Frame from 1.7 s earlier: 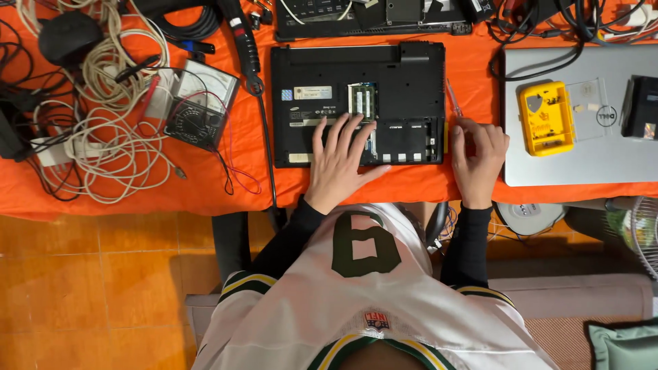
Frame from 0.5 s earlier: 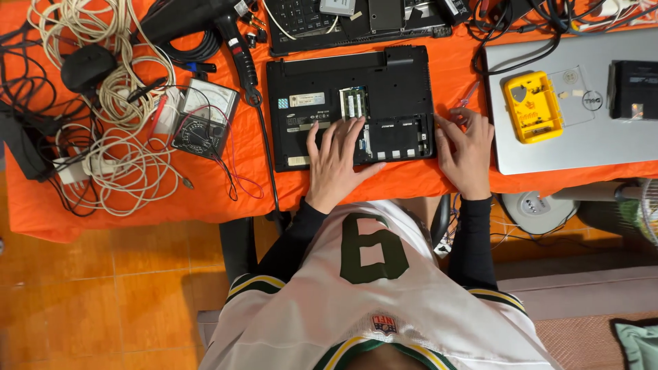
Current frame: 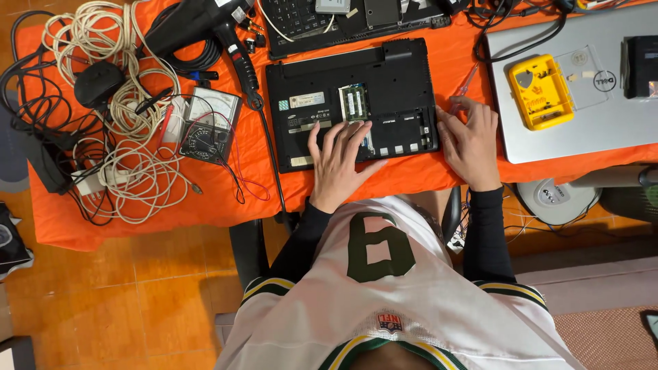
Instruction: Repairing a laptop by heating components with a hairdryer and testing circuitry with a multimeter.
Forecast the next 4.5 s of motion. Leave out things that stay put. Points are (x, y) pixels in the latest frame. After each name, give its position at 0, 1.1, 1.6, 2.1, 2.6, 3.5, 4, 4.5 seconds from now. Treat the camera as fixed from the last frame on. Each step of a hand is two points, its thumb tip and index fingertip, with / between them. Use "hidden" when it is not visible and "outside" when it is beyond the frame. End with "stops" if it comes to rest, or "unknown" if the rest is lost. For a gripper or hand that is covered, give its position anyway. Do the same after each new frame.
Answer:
yellow and red handled screwdriver: hidden (438, 109) (454, 104) (489, 116) (535, 125) (477, 111) (448, 100) (434, 92)
left hand: (384, 160)/(367, 123) (386, 163)/(364, 117) (386, 163)/(364, 117) (387, 163)/(364, 118) (387, 162)/(365, 119) (385, 157)/(361, 116) stops
right hand: (440, 125)/(438, 109) (439, 126)/(446, 108) (457, 115)/(466, 117) (504, 121)/(514, 120) (544, 126)/(586, 119) (487, 110)/(522, 91) (446, 96)/(477, 66) (431, 77)/(444, 67)

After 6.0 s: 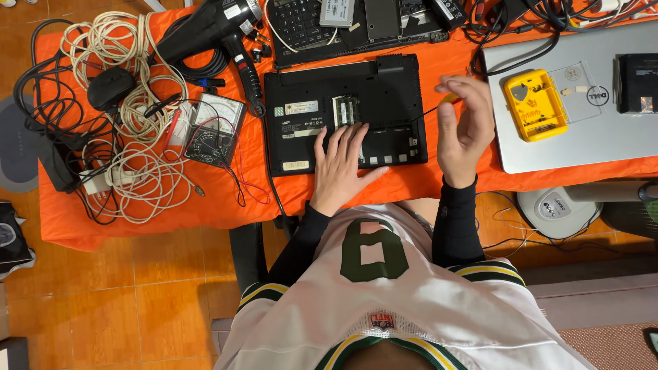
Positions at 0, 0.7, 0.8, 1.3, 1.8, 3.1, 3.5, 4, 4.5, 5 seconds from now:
right hand: (441, 101)/(449, 86) (436, 101)/(449, 90) (437, 101)/(449, 89) (440, 101)/(448, 84) (443, 102)/(447, 91) (438, 105)/(445, 93) (443, 106)/(447, 92) (439, 106)/(449, 95) stops

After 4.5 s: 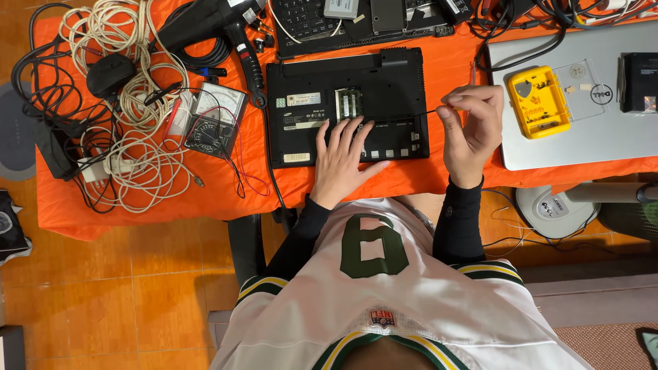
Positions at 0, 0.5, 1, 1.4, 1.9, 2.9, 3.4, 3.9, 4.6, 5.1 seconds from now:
right hand: (438, 106)/(452, 100) (437, 106)/(452, 96) (438, 106)/(454, 89) (448, 102)/(462, 90) (449, 103)/(463, 91) (454, 104)/(465, 87) (449, 105)/(464, 91) (446, 106)/(464, 90) (447, 104)/(467, 90) (452, 105)/(468, 83)

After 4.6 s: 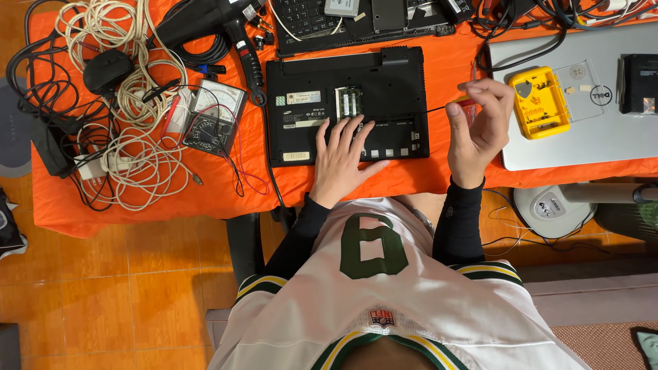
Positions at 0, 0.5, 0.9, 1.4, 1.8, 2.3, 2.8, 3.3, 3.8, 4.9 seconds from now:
right hand: (447, 103)/(468, 89) (452, 104)/(469, 81) (449, 101)/(466, 87) (448, 103)/(464, 90) (453, 105)/(469, 86) (457, 104)/(471, 84) (456, 104)/(472, 86) (454, 102)/(470, 87) (462, 101)/(474, 82) (461, 102)/(474, 84)

